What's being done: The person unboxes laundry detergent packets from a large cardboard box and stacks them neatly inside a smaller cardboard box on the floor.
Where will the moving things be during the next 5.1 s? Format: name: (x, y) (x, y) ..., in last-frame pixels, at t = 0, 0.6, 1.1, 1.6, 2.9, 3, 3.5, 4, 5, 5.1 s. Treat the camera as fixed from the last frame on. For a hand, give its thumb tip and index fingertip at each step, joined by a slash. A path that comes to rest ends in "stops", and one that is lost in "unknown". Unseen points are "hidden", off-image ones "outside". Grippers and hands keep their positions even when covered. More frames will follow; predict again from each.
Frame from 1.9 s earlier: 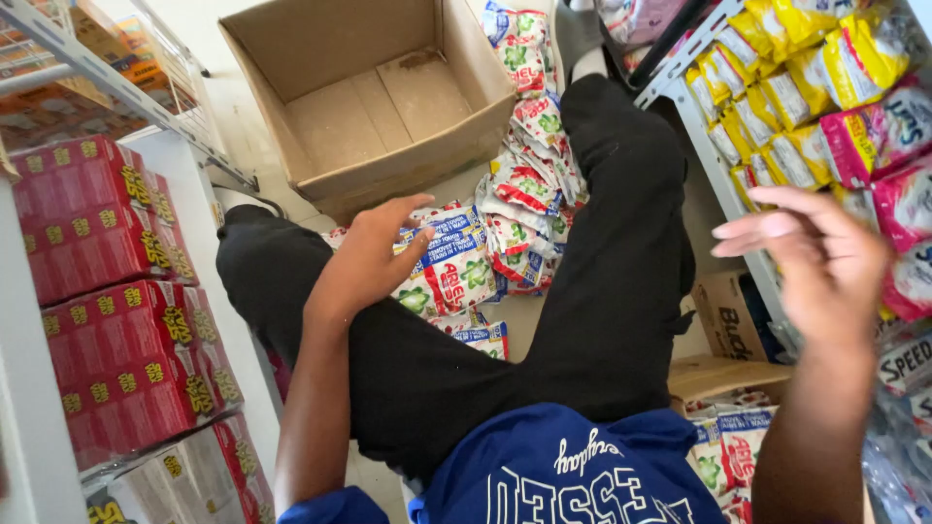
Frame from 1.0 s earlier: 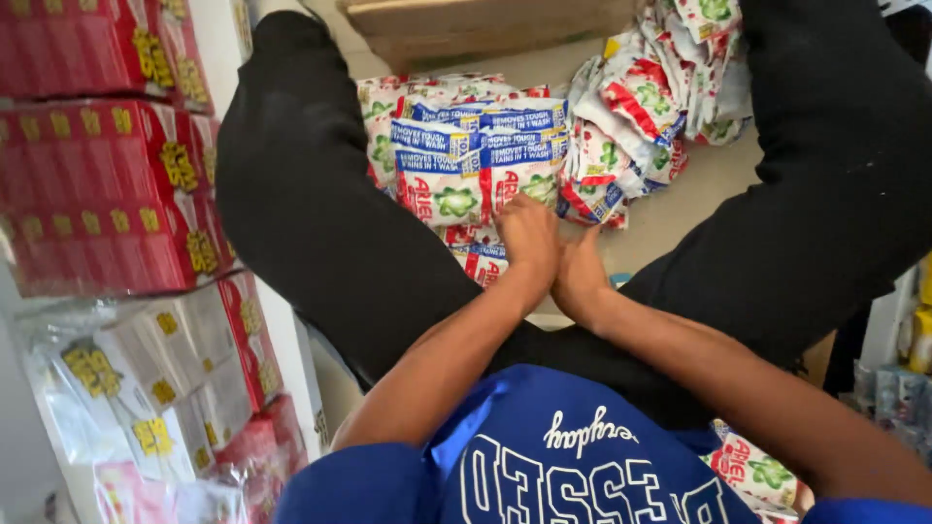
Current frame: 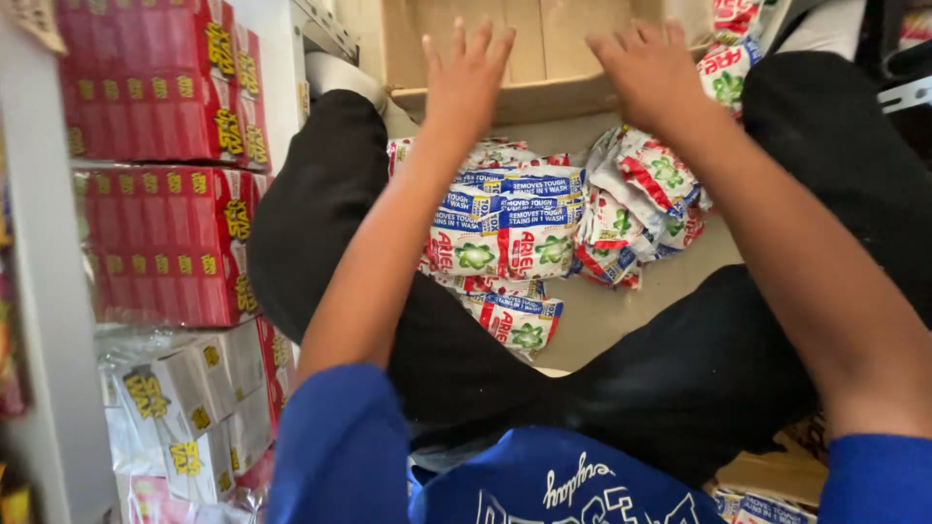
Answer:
open brown cardboard box: (539, 51) (540, 104) (534, 116) (538, 146) stops
bundle of Ariel detergent packets: (502, 233) (502, 233) (502, 233) (503, 259) (553, 45) (559, 83) (562, 131) (564, 152) (557, 147) (556, 147)
left hand: (472, 81)/(496, 25) (462, 165)/(486, 155) (491, 154)/(496, 151) (515, 264)/(513, 260) (488, 36)/(513, 9) (498, 69)/(519, 51) (503, 110)/(513, 94) (508, 118)/(516, 113) (500, 225)/(501, 216) (487, 211)/(490, 203)
right hand: (619, 89)/(598, 43) (619, 175)/(593, 163) (581, 198)/(579, 151) (549, 278)/(551, 268) (606, 49)/(617, 32) (602, 68)/(608, 57) (607, 118)/(596, 83) (616, 139)/(614, 135) (572, 250)/(575, 228) (570, 254)/(564, 221)

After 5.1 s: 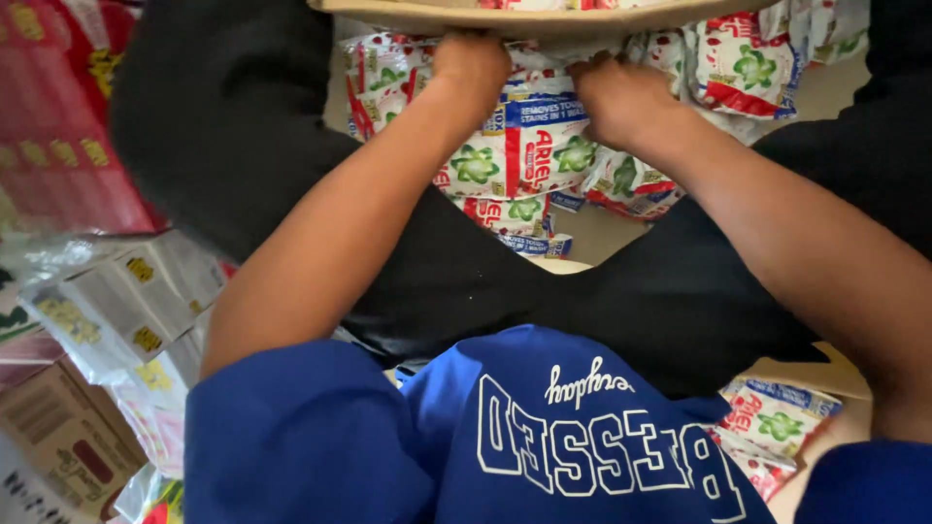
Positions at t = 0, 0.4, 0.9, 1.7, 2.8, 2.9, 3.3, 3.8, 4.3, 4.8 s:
bundle of Ariel detergent packets: (517, 143) (523, 133) (526, 128) (575, 123) outside outside outside outside outside outside
left hand: (486, 73)/(490, 62) (503, 74)/(499, 63) (474, 79)/(483, 42) (489, 133)/(508, 93) outside outside outside outside outside outside
right hand: (590, 137)/(586, 89) (587, 126)/(589, 46) (598, 137)/(608, 98) (631, 129)/(629, 69) outside outside outside outside outside outside

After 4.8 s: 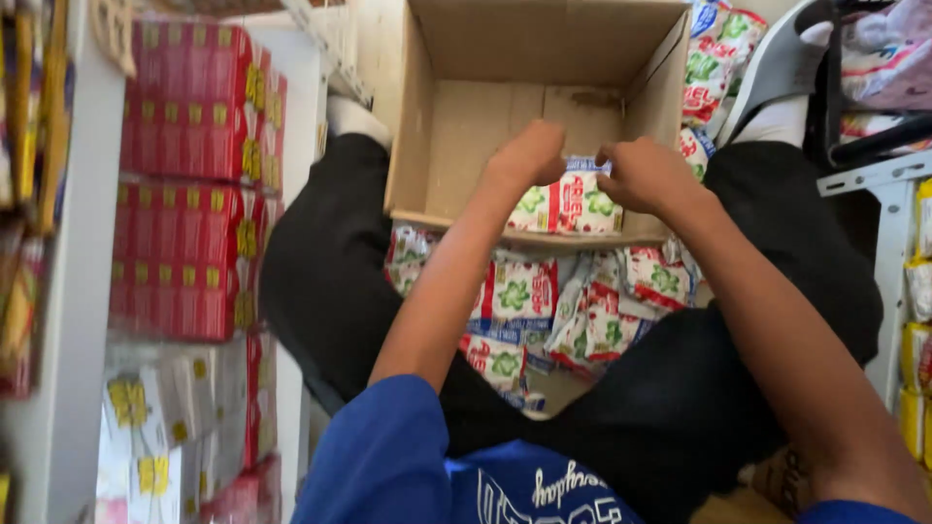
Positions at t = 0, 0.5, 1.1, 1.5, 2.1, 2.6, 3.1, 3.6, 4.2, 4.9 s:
bundle of Ariel detergent packets: (502, 291) (502, 291) (485, 283) (486, 282) (480, 284) (481, 276) (483, 278) (484, 279) (485, 286) (529, 300)
left hand: (552, 159)/(554, 152) (562, 280)/(536, 289) (468, 250)/(418, 225) (453, 253)/(435, 239) (455, 264)/(451, 246) (516, 247)/(519, 249) (522, 250)/(522, 252) (525, 249)/(525, 239) (460, 273)/(464, 236) (482, 299)/(492, 265)
right hand: (602, 178)/(604, 164) (579, 290)/(590, 280) (547, 281)/(555, 256) (543, 291)/(550, 249) (528, 295)/(525, 256) (549, 289)/(534, 271) (558, 281)/(545, 261) (550, 268)/(546, 253) (530, 294)/(527, 255) (570, 333)/(575, 296)

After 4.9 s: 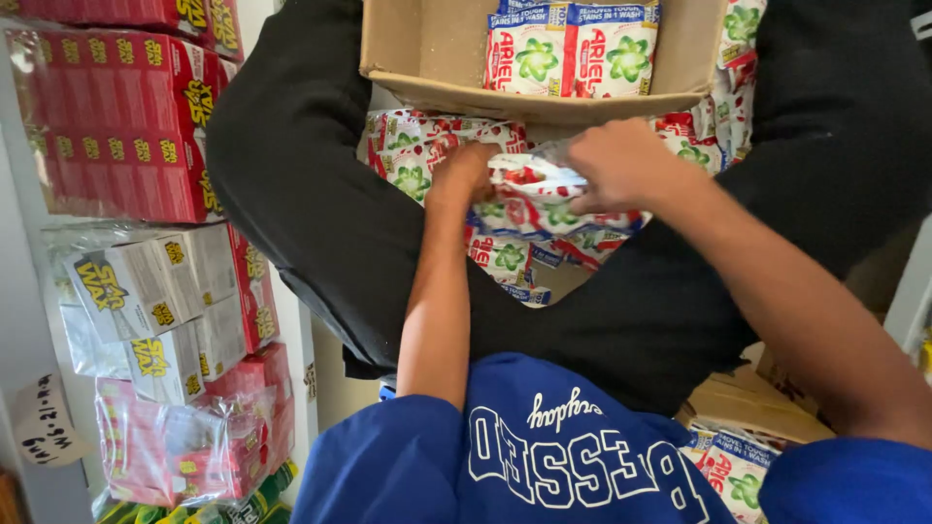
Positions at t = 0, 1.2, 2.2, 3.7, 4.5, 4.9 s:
bundle of Ariel detergent packets: (536, 192) outside outside hidden hidden hidden
left hand: (485, 194)/(495, 156) outside outside (529, 141)/(511, 144) (422, 143)/(386, 130) (420, 131)/(385, 120)
right hand: (579, 219)/(587, 178) outside outside (543, 171)/(565, 166) (491, 169)/(508, 139) (501, 171)/(505, 168)

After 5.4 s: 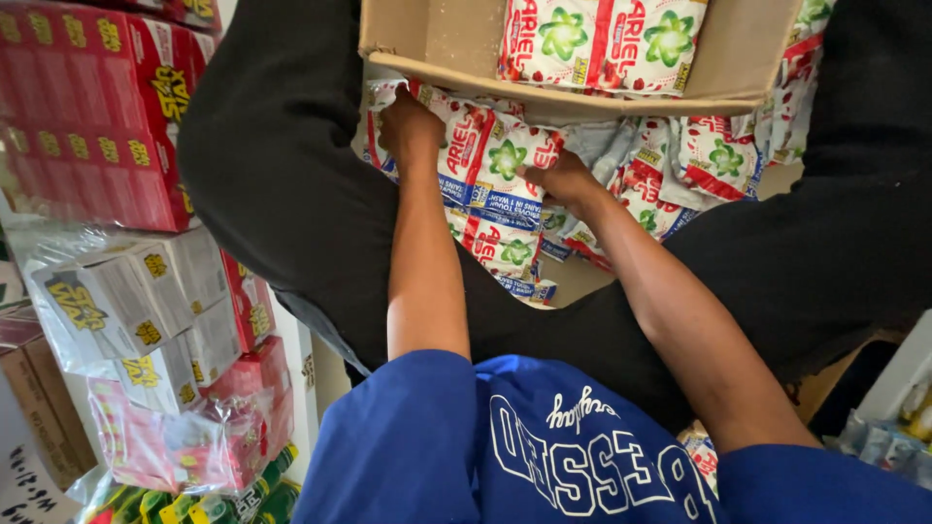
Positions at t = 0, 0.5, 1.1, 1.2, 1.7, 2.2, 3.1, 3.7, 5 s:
bundle of Ariel detergent packets: (478, 157) (498, 158) (547, 172) (557, 183) (669, 11) outside outside outside outside
left hand: (425, 113)/(402, 94) (474, 100)/(472, 96) (549, 147)/(538, 131) (543, 180)/(537, 140) (583, 13)/outside outside outside outside (630, 121)/(584, 122)
right hand: (518, 170)/(527, 164) (527, 172)/(539, 167) (556, 198)/(609, 169) (570, 187)/(601, 152) (739, 15)/outside outside outside outside (628, 168)/(655, 170)

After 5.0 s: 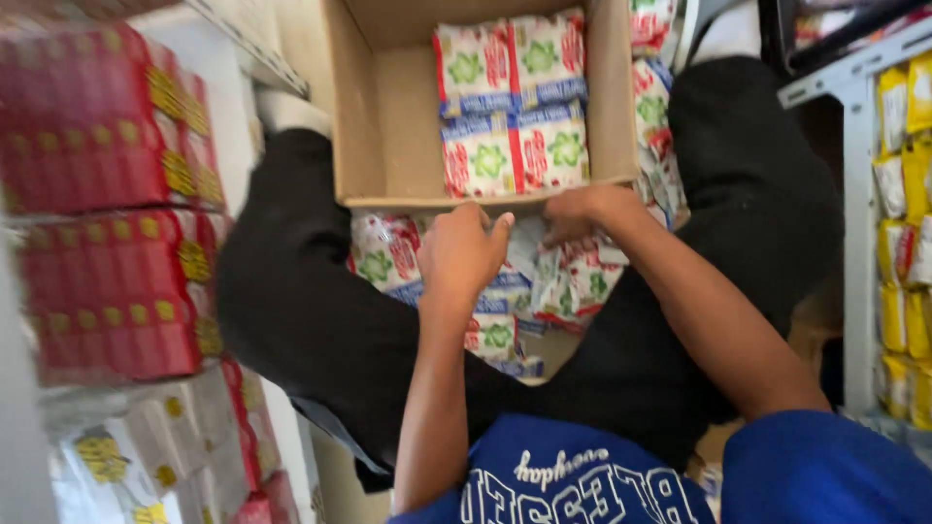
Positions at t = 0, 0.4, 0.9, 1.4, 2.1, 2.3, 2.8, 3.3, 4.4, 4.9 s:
bundle of Ariel detergent packets: (571, 277) (565, 282) (573, 276) (569, 268) (508, 254) (511, 252) (511, 249) (514, 251) (536, 266) (564, 82)
left hand: (515, 219)/(486, 226) (536, 263)/(521, 269) (554, 274)/(543, 259) (553, 260)/(533, 250) (460, 245)/(437, 217) (472, 243)/(421, 228) (441, 238)/(440, 244) (450, 250)/(440, 245) (492, 258)/(479, 239) (464, 73)/(452, 38)
right hand: (546, 253)/(571, 251) (572, 247)/(557, 234) (549, 210)/(543, 203) (560, 226)/(558, 214) (563, 239)/(568, 229) (560, 223)/(559, 223) (546, 242)/(550, 239) (551, 248)/(556, 242) (575, 277)/(579, 259) (665, 61)/(661, 37)

